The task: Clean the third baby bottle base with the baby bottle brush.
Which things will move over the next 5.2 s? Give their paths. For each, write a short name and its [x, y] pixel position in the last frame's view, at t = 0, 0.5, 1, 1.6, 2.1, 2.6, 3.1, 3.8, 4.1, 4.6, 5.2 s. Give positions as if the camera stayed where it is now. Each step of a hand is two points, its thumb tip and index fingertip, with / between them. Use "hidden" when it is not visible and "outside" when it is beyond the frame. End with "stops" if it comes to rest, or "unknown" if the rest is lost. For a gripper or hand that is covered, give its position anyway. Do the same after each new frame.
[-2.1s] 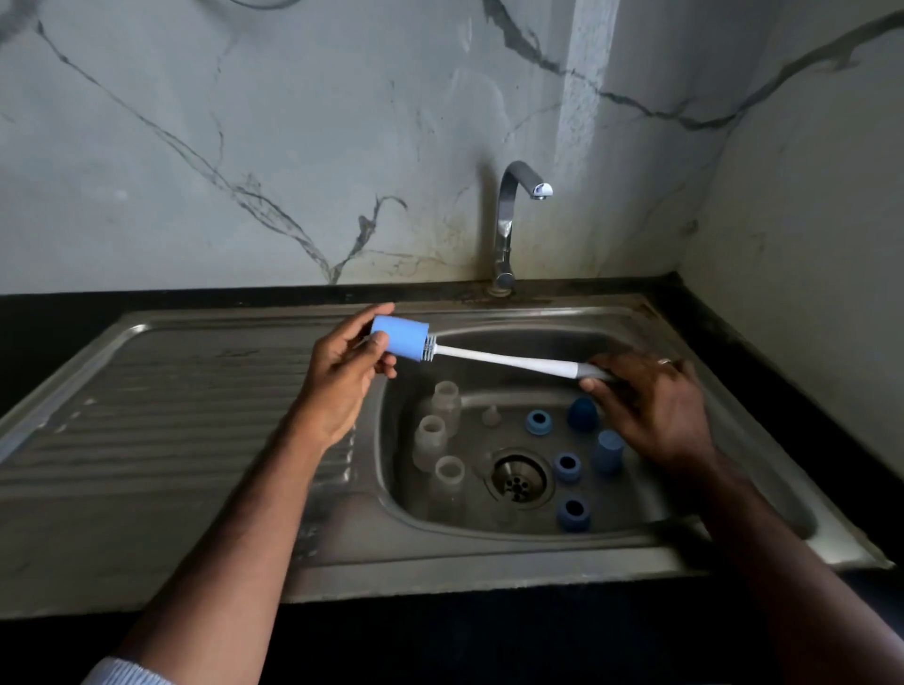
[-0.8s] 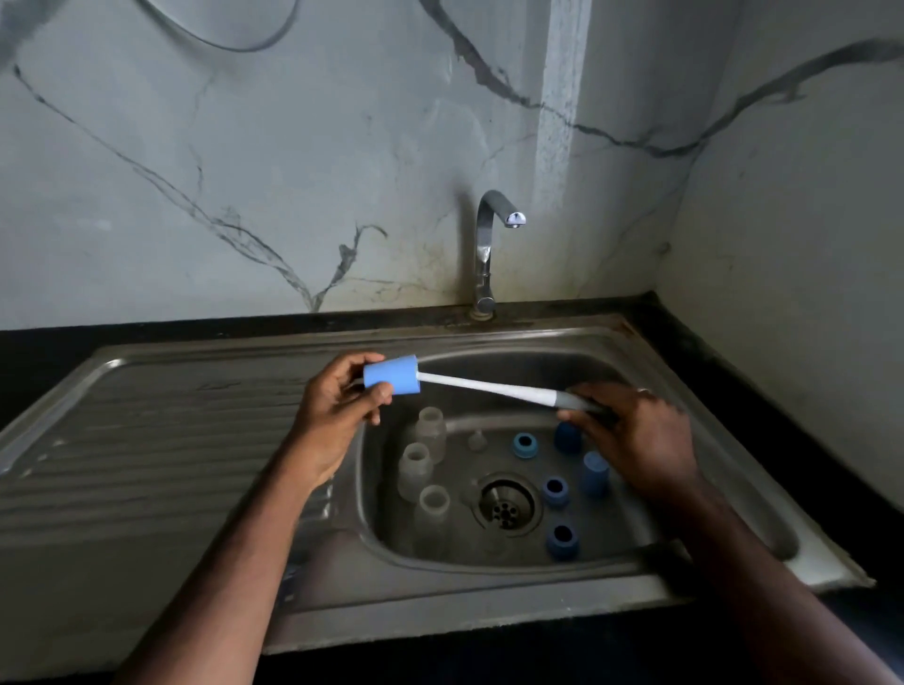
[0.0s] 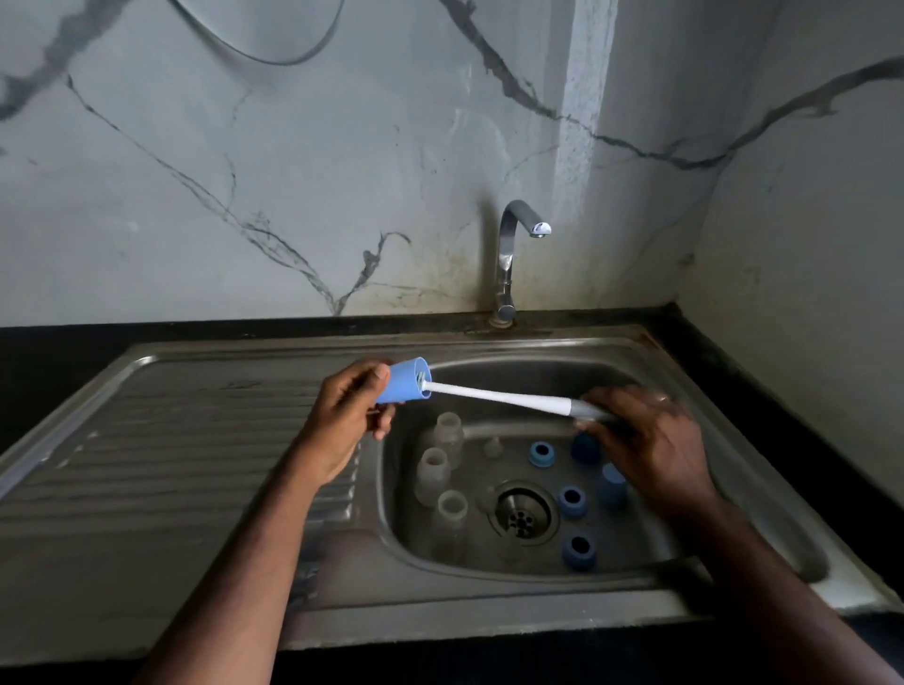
light blue bottle cap: [404, 381] [396, 403] [376, 371] [434, 390] [401, 371] [403, 376] [430, 374] [408, 382] [407, 379] [438, 393] [402, 371]
white and grey bottle brush: [534, 403] [525, 418] [548, 394] [519, 405] [554, 400] [561, 395] [541, 401] [569, 398] [573, 397] [556, 397] [568, 398]
left hand: [389, 366]/[396, 378] [404, 431]/[397, 388] [396, 388]/[377, 361] [442, 419]/[428, 377] [418, 401]/[397, 357] [412, 402]/[396, 359] [425, 405]/[416, 360] [411, 389]/[400, 365] [411, 402]/[399, 360] [431, 416]/[427, 372] [412, 395]/[402, 360]
right hand: [584, 422]/[589, 396] [580, 425]/[582, 419] [587, 419]/[589, 398] [569, 417]/[561, 397] [597, 420]/[591, 398] [604, 416]/[599, 399] [584, 417]/[580, 401] [612, 414]/[609, 397] [612, 416]/[609, 399] [596, 416]/[592, 399] [609, 416]/[599, 403]

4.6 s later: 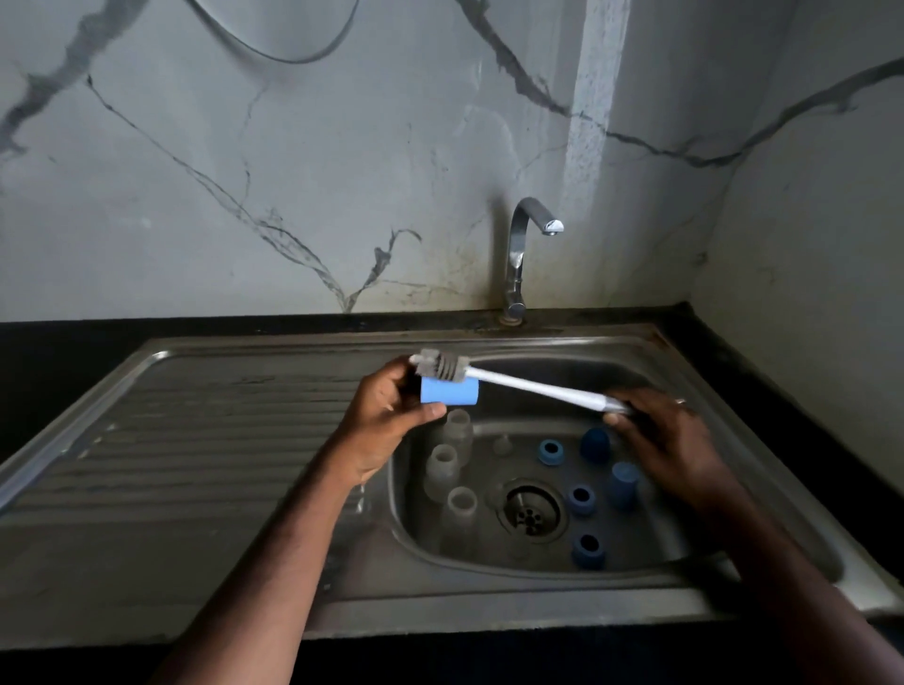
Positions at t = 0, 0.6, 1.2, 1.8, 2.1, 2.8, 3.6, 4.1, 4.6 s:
light blue bottle cap: [449, 390] [414, 367] [416, 372] [425, 375] [442, 385] [423, 372] [579, 452] [636, 524] [648, 527]
white and grey bottle brush: [568, 395] [579, 396] [582, 398] [572, 400] [563, 399] [577, 402] [692, 419] [691, 419] [675, 428]
left hand: [443, 412]/[439, 369] [424, 391]/[414, 357] [429, 395]/[424, 365] [439, 399]/[435, 368] [452, 410]/[447, 375] [437, 400]/[427, 363] [582, 481]/[581, 447] [631, 540]/[637, 512] [633, 537]/[642, 508]
right hand: [608, 414]/[604, 397] [621, 414]/[611, 401] [624, 417]/[610, 400] [607, 417]/[601, 406] [601, 425]/[593, 408] [614, 419]/[600, 412] [735, 442]/[740, 429] [735, 440]/[743, 433] [716, 445]/[727, 437]

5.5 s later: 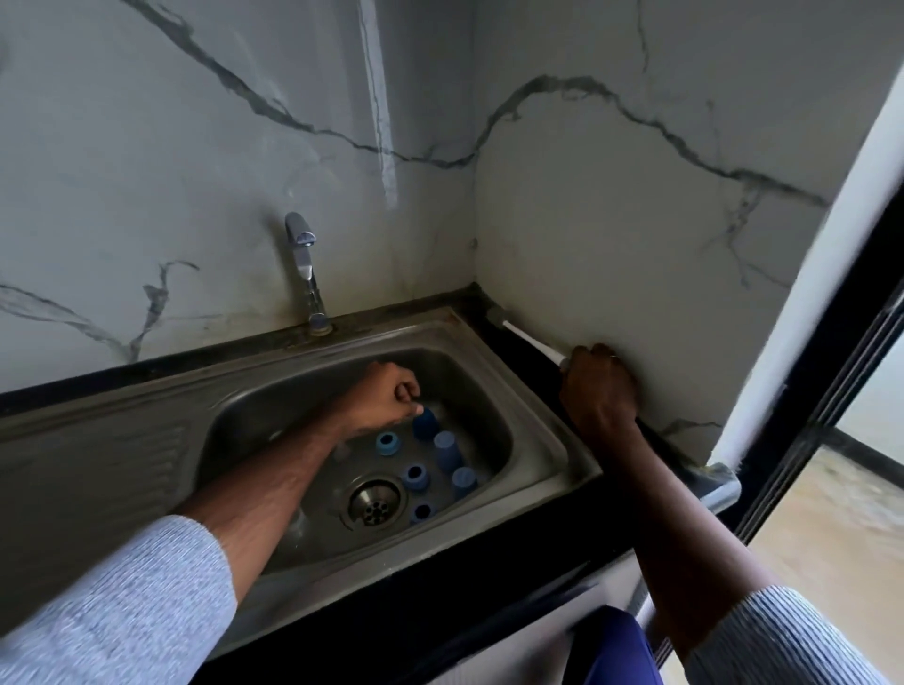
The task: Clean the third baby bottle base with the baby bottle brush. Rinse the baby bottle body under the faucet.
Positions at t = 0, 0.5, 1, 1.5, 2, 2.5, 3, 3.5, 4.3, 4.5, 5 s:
white and grey bottle brush: [554, 356] [521, 342] [552, 362] stops
clear baby bottle body: [284, 454] [284, 454] [284, 454] [284, 454] [344, 386] [332, 383] [351, 358] [355, 351] [355, 356] [360, 355] [340, 358]
chrome faucet handle: [319, 322] [319, 322] [319, 322] [319, 322] [314, 299] [310, 321] stops
left hand: [419, 410]/[421, 396] [386, 416]/[389, 403] [283, 428]/[279, 420] [252, 431]/[250, 421] [314, 347]/[331, 303] [294, 374]/[293, 333] [329, 371]/[326, 350] [340, 365]/[340, 327] [348, 354]/[335, 342] [350, 372]/[342, 337] [332, 355]/[323, 360]
right hand: [572, 369]/[579, 370] [534, 372]/[538, 359] [336, 418]/[329, 394] [283, 448]/[281, 442] [351, 366]/[358, 366] [350, 366]/[350, 369] [372, 358]/[365, 363] [375, 368]/[361, 373] [377, 351]/[363, 363] [377, 353]/[363, 369] [353, 343]/[355, 347]

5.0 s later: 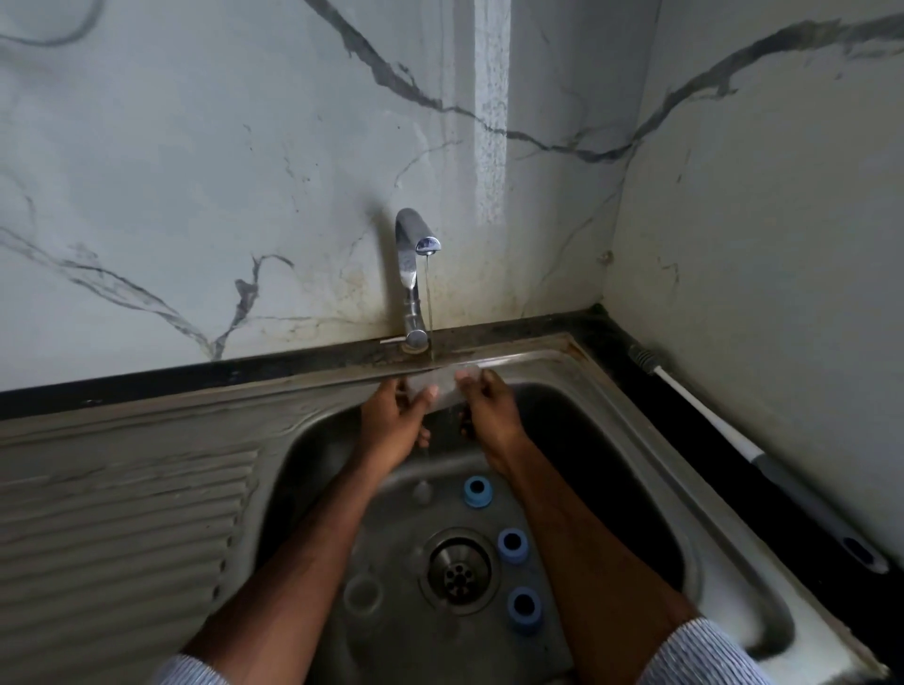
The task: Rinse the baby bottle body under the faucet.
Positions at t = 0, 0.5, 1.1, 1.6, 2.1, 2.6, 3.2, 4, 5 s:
clear baby bottle body: [439, 387] [433, 396] [428, 395] [412, 403] [423, 395] [449, 397] [440, 396] [428, 392] [397, 396]
left hand: [433, 385]/[420, 387] [412, 388]/[427, 402] [427, 426]/[409, 387] [394, 393]/[428, 416] [435, 418]/[417, 369] [440, 408]/[428, 365] [428, 404]/[423, 367] [417, 384]/[416, 388] [380, 423]/[375, 376]
right hand: [459, 374]/[459, 376] [430, 383]/[452, 365] [441, 383]/[446, 372] [432, 376]/[423, 371] [452, 386]/[442, 388] [469, 419]/[440, 438] [462, 401]/[442, 419] [440, 373]/[438, 383] [425, 389]/[411, 380]

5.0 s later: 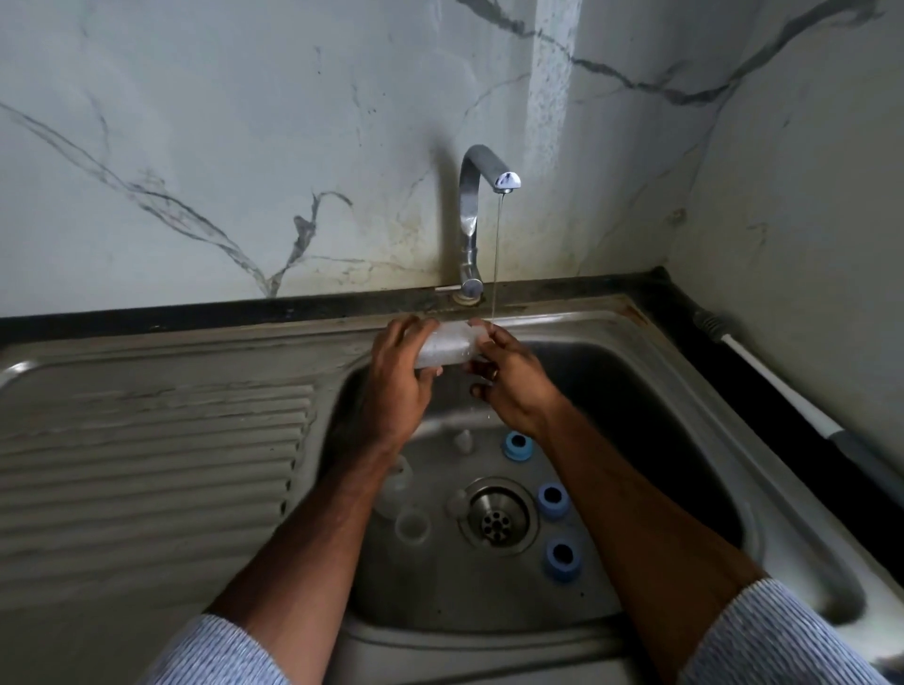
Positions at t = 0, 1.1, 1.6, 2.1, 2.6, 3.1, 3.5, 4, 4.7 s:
clear baby bottle body: [449, 345] [462, 351] [489, 360] [488, 362] [483, 374] [472, 358] [474, 363] [473, 367] [489, 396]
left hand: [433, 368]/[432, 321] [454, 387]/[438, 343] [462, 410]/[450, 371] [463, 405]/[453, 375] [469, 410]/[459, 378] [481, 391]/[463, 353] [477, 391]/[467, 353] [483, 394]/[470, 358] [454, 399]/[460, 381]
right hand: [481, 338]/[466, 329] [492, 341]/[498, 323] [478, 359]/[489, 337] [479, 368]/[494, 340] [473, 376]/[485, 346] [466, 365]/[490, 309] [473, 374]/[487, 338] [473, 377]/[481, 348] [477, 402]/[495, 367]

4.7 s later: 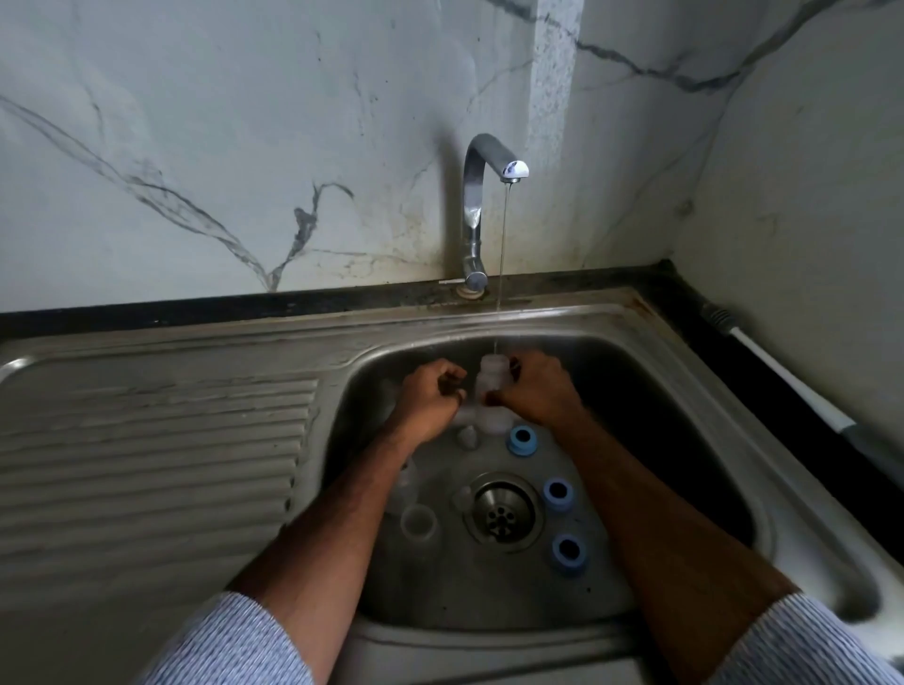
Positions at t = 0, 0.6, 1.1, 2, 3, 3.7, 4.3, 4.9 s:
clear baby bottle body: [493, 391] [490, 372] [488, 358] [496, 376] [484, 367] [399, 363] [70, 348] [37, 346]
left hand: [458, 394]/[463, 376] [472, 402]/[468, 373] [460, 382]/[454, 338] [479, 389]/[482, 350] [461, 404]/[459, 404] [310, 402]/[310, 398] outside outside
right hand: [481, 397]/[499, 362] [484, 387]/[499, 347] [510, 360]/[506, 345] [485, 417]/[491, 377] [497, 337]/[497, 347] [368, 375]/[398, 351] [66, 374]/[61, 302] [29, 366]/[29, 294]

